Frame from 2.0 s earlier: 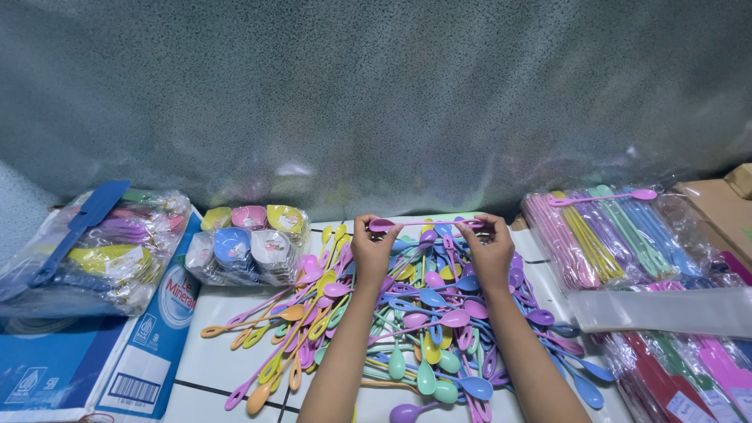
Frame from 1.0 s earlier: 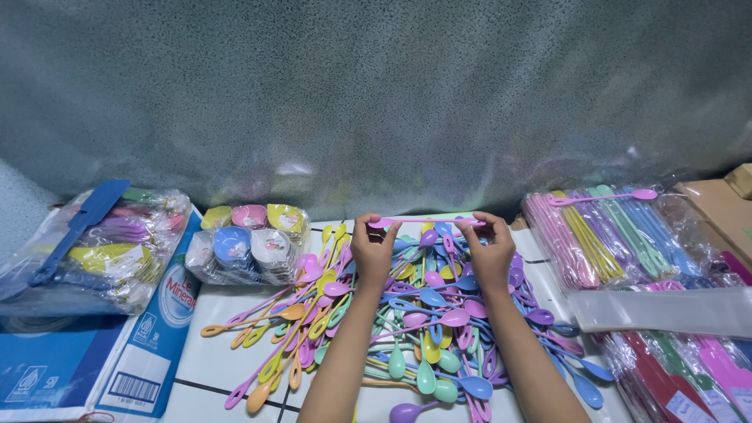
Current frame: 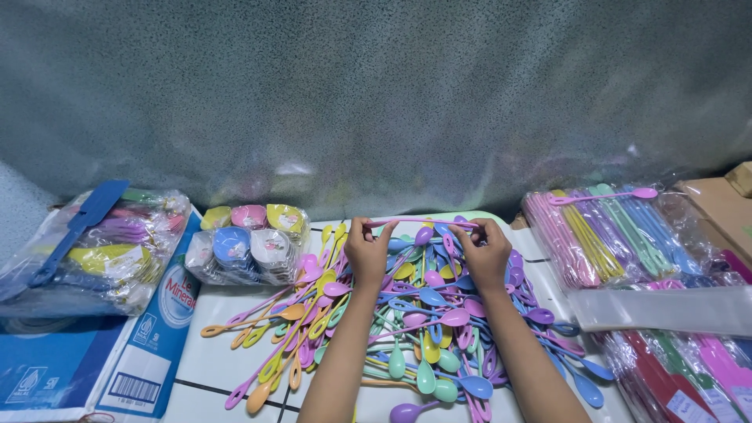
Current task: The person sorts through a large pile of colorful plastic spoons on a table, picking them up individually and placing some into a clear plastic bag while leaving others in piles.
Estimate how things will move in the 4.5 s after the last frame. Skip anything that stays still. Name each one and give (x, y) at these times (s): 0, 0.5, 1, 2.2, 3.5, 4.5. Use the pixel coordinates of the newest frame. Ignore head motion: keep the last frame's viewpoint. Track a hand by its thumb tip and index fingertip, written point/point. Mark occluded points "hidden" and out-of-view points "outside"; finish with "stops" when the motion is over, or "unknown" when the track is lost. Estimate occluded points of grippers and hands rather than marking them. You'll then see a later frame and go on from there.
pink long-handled plastic spoon: (423, 220) (425, 221) (428, 222) (427, 218) (366, 214) (388, 225)
left hand: (395, 224)/(374, 230) (403, 224)/(376, 212) (400, 226)/(386, 219) (399, 226)/(388, 233) (377, 206)/(382, 206) (397, 223)/(412, 223)
right hand: (452, 225)/(469, 227) (460, 222)/(467, 228) (454, 225)/(468, 216) (458, 223)/(467, 238) (436, 249)/(438, 237) (630, 304)/(625, 294)

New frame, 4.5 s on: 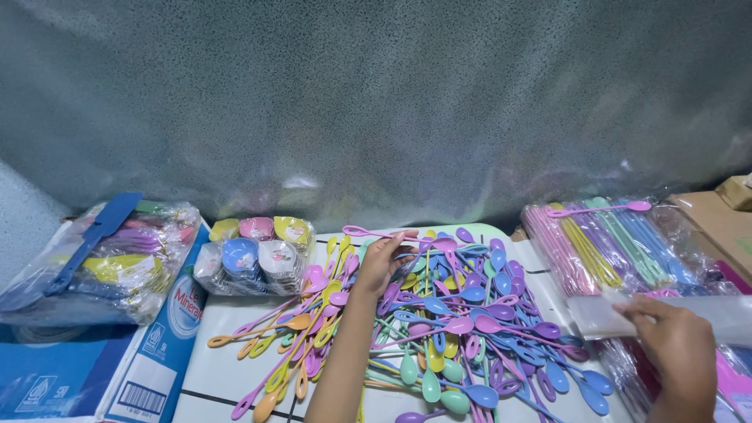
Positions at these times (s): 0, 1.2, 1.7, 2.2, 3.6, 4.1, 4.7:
pink long-handled plastic spoon: (392, 236) (386, 239) (384, 238) (398, 242) (389, 249) (388, 254) (372, 255)
clear plastic sleeve bag: (664, 315) (648, 308) (645, 286) (440, 262) (431, 260) (440, 258) (455, 250)
left hand: (401, 234)/(416, 234) (394, 238)/(407, 234) (396, 238)/(408, 235) (426, 255)/(428, 262) (421, 251)/(425, 259) (429, 264)/(423, 274) (397, 241)/(402, 243)
right hand: (629, 313)/(624, 304) outside/(748, 312) (579, 248)/(583, 260) (438, 260)/(426, 249) (454, 261)/(443, 269) (459, 263)/(453, 239) (520, 246)/(546, 226)

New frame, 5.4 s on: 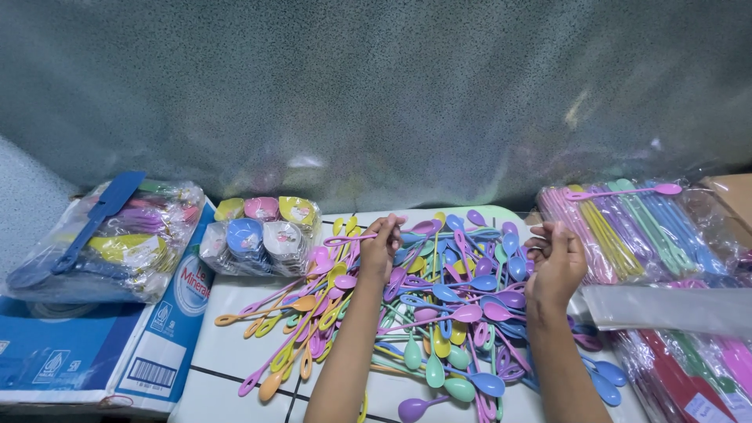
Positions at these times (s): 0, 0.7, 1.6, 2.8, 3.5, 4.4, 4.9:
pink long-handled plastic spoon: (374, 236) (397, 245) (486, 301) (493, 259) (494, 263) (504, 260) (504, 261)
clear plastic sleeve bag: (464, 233) (444, 230) (441, 251) (441, 241) (430, 237) (415, 234) (412, 230)
left hand: (393, 216)/(402, 219) (429, 232)/(428, 231) (446, 251)/(447, 245) (427, 237)/(429, 229) (422, 231)/(422, 232) stops
right hand: (564, 227)/(550, 226) (463, 249)/(479, 215) (450, 267)/(450, 266) (469, 246)/(466, 248) (476, 258)/(479, 245) (476, 247)/(474, 240) (475, 250)/(474, 244)

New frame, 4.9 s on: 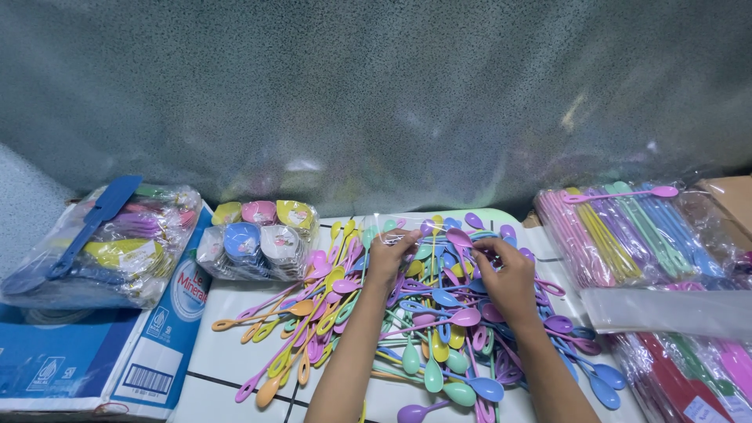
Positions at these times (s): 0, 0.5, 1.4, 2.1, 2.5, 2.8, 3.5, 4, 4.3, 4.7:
left hand: (422, 234)/(418, 238) (423, 233)/(419, 237) (417, 231)/(413, 238) (436, 243)/(430, 249) (419, 234)/(416, 240) (416, 232)/(413, 239) (418, 233)/(415, 238) (420, 234)/(419, 231) (418, 233)/(412, 240) (421, 232)/(413, 243)
right hand: (474, 252)/(473, 246) (472, 254)/(470, 250) (475, 253)/(473, 248) (467, 256)/(461, 251) (476, 250)/(471, 245) (476, 249)/(472, 244) (473, 252)/(468, 247) (469, 254)/(464, 250) stops

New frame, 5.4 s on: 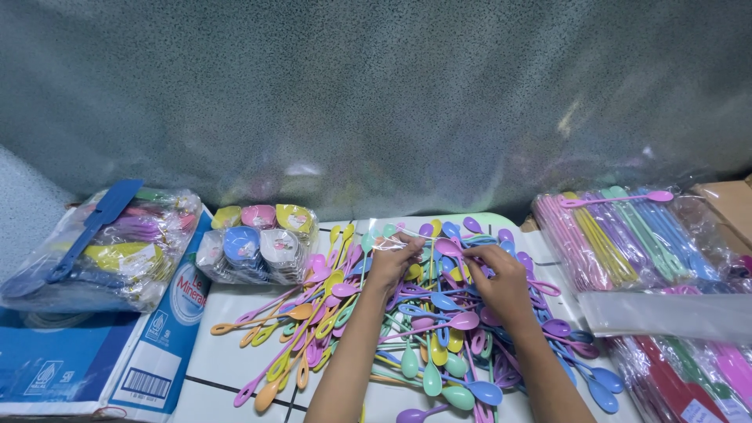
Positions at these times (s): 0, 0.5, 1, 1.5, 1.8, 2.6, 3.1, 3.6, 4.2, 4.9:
clear plastic sleeve bag: (404, 237) (407, 245) (407, 240) (389, 230) (398, 233) (400, 232) (407, 234) (404, 227) (421, 225) (415, 232)
left hand: (425, 238)/(417, 244) (435, 247)/(429, 244) (416, 231)/(416, 234) (356, 215)/(317, 201) (365, 219)/(336, 194) (275, 226)/(241, 220) (309, 234)/(305, 221) (322, 200)/(330, 196) (392, 218)/(390, 223) (349, 237)/(345, 239)
right hand: (466, 258)/(459, 253) (459, 264)/(455, 256) (467, 257)/(456, 253) (475, 252)/(465, 245) (476, 250)/(467, 244) (475, 253)/(463, 247) (475, 254)/(463, 247) (473, 253)/(462, 246) (490, 247)/(482, 239) (482, 247)/(478, 241)

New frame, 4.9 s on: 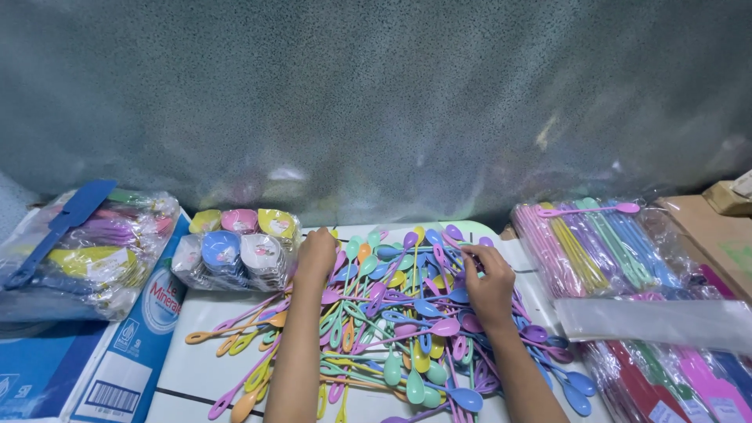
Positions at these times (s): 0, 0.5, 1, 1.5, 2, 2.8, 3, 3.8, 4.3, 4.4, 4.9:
pink long-handled plastic spoon: (484, 276) (484, 274) (481, 272) (463, 259) (439, 223) (435, 233) (419, 232) (424, 231) (414, 233) (412, 232) (419, 234)
clear plastic sleeve bag: (399, 239) (402, 235) (399, 232) (416, 238) (407, 223) (409, 230) (401, 227) (396, 225) (394, 228) (395, 228) (402, 232)
left hand: (333, 243)/(329, 245) (323, 227)/(325, 230) (313, 193)/(308, 203) (418, 224)/(425, 236) (395, 222)/(397, 221) (404, 225)/(405, 227) (408, 226)/(409, 227) (384, 222)/(388, 222) (387, 227)/(393, 223) (389, 227)/(395, 225) (389, 227)/(385, 221)
right hand: (465, 254)/(461, 249) (464, 254)/(460, 249) (463, 254)/(458, 249) (437, 246)/(440, 247) (488, 239)/(488, 226) (494, 233)/(496, 233) (476, 235)/(479, 234) (483, 233)/(486, 234) (471, 235)/(475, 234) (468, 236)/(472, 235) (478, 233)/(482, 232)

